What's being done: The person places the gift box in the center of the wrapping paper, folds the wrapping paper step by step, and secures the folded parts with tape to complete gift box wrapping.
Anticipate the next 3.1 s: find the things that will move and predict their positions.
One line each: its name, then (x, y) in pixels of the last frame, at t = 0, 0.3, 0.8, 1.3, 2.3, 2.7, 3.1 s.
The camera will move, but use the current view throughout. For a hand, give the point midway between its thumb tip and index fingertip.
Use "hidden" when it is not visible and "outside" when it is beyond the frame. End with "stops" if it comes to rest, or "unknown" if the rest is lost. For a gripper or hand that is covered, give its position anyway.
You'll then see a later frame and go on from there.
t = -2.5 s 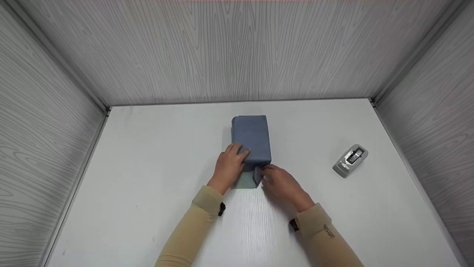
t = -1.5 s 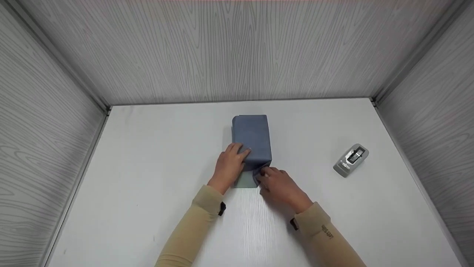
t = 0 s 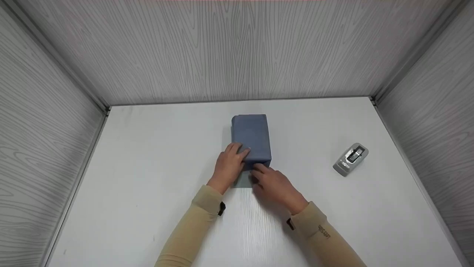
right hand: (251, 175) (255, 174) (255, 172) (264, 175) (270, 177) (268, 183) (265, 183)

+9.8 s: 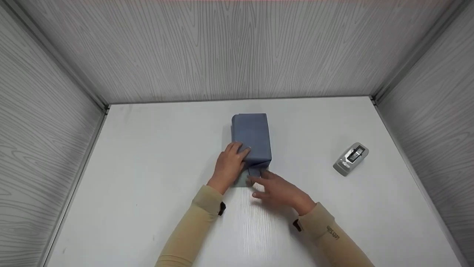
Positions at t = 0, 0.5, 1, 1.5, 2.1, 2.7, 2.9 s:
right hand: (249, 182) (251, 172) (249, 180) (246, 184) (237, 201) (261, 155) (257, 154)

